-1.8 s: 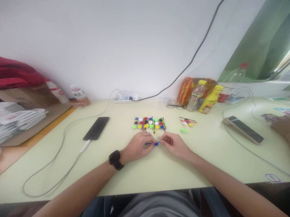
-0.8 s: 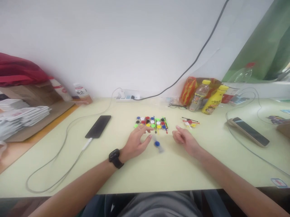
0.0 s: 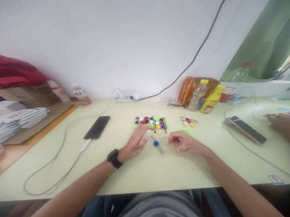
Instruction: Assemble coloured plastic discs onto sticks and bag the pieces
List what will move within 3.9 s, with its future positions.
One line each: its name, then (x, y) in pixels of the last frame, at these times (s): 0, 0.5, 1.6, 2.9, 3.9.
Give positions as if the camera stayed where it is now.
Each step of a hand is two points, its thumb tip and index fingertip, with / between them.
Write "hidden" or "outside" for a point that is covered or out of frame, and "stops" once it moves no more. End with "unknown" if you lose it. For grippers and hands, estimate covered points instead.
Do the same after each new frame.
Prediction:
left hand: (149, 137)/(156, 130) (150, 133)/(152, 129) (150, 134)/(153, 131) (160, 160)/(159, 126) (159, 160)/(158, 128)
right hand: (175, 155)/(172, 146) (172, 143)/(172, 146) (184, 138)/(181, 137) (160, 158)/(159, 126) (159, 159)/(155, 134)

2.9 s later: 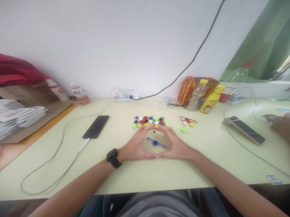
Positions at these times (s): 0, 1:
right hand: (159, 159)/(158, 126) (158, 159)/(154, 134)

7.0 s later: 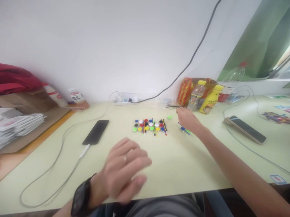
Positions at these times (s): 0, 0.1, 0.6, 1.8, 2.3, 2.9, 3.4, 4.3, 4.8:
green plastic disc: (170, 118) (171, 119) (163, 141) (154, 142) (154, 143) (154, 143) (155, 140) stops
green plastic stick: (174, 115) (174, 117) (169, 139) (157, 142) (157, 143) (157, 143) (155, 143) stops
left hand: (147, 166)/(150, 164) (149, 150)/(149, 154) (155, 153)/(155, 145) (157, 145)/(158, 142) (156, 145)/(158, 141) (157, 146)/(157, 144) (155, 141)/(156, 138) stops
right hand: (181, 114)/(177, 117) (181, 115)/(179, 119) (179, 134)/(179, 140) (164, 143)/(162, 144) (163, 145)/(162, 146) (162, 144)/(161, 145) (164, 136)/(160, 129) (158, 142)/(162, 146) (162, 137)/(160, 132)

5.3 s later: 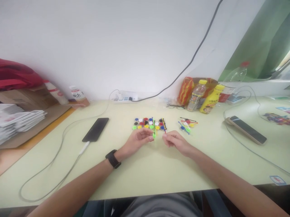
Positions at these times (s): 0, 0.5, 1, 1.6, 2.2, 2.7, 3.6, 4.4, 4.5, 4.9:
green plastic disc: (154, 136) (156, 139) (155, 136) (155, 137) (154, 140) (157, 147) stops
green plastic stick: (154, 137) (156, 143) (155, 138) (155, 139) (154, 138) (154, 146) (155, 148) stops
left hand: (154, 139)/(153, 134) (155, 142)/(155, 138) (154, 140)/(154, 136) (155, 140)/(155, 136) (156, 143)/(156, 138) (158, 151)/(159, 147) (154, 144)/(154, 141) (143, 136)/(151, 137) (144, 135)/(150, 137) (146, 133)/(148, 128)
right hand: (162, 135)/(171, 148) (157, 141)/(160, 145) (163, 132)/(161, 138) (157, 140)/(159, 141) (158, 146)/(164, 149) (159, 144)/(163, 147) (179, 126)/(180, 121) (159, 109)/(156, 106) (156, 108)/(154, 105) (165, 101)/(165, 103)

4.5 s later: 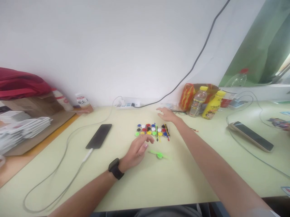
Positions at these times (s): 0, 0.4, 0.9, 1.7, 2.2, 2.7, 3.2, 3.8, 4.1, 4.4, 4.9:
clear plastic bag: (165, 109) (167, 110) (169, 120) (164, 124) (157, 111) (153, 107) (153, 108) (156, 107) (159, 109) (160, 110) (161, 110)
left hand: (148, 142)/(154, 143) (150, 139)/(152, 134) (171, 120)/(168, 118) (159, 110)/(157, 113) (143, 105)/(142, 105) (144, 103)/(143, 106) (144, 103)/(144, 102) (147, 104)/(146, 101) (150, 101)/(152, 102) stops
right hand: (159, 114)/(157, 111) (168, 107)/(168, 109) (168, 107)/(168, 114) (168, 110)/(173, 115) (168, 117)/(160, 102) (167, 108)/(164, 106) (161, 101)/(161, 103) (166, 96)/(158, 105) (167, 94)/(152, 105) (166, 94)/(151, 105) (164, 98)/(152, 106)

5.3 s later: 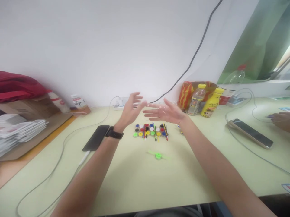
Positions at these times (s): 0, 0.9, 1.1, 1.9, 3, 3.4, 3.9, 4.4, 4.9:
clear plastic bag: (156, 112) (155, 111) (153, 115) (153, 116) (153, 119) stops
black plastic stick: (184, 126) (184, 126) (184, 126) (188, 119) (154, 120) (151, 124) stops
red disc on red stick: (186, 127) (186, 127) (186, 127) (186, 127) (186, 127) (187, 124) (186, 117) (169, 102) (162, 111)
left hand: (147, 103)/(144, 94) (153, 123)/(154, 105) (151, 125)/(150, 108) (151, 126)/(154, 114) (155, 121)/(159, 119) (154, 121)/(159, 120) (153, 119)/(160, 118) (154, 118)/(162, 117) (155, 120)/(162, 116)
right hand: (161, 96)/(146, 106) (161, 99)/(157, 106) (175, 116)/(177, 115) (183, 117)/(185, 117) (162, 105)/(163, 108) (186, 127)/(185, 125) (183, 119)/(185, 120) (167, 99)/(172, 98) (161, 107)/(164, 106)

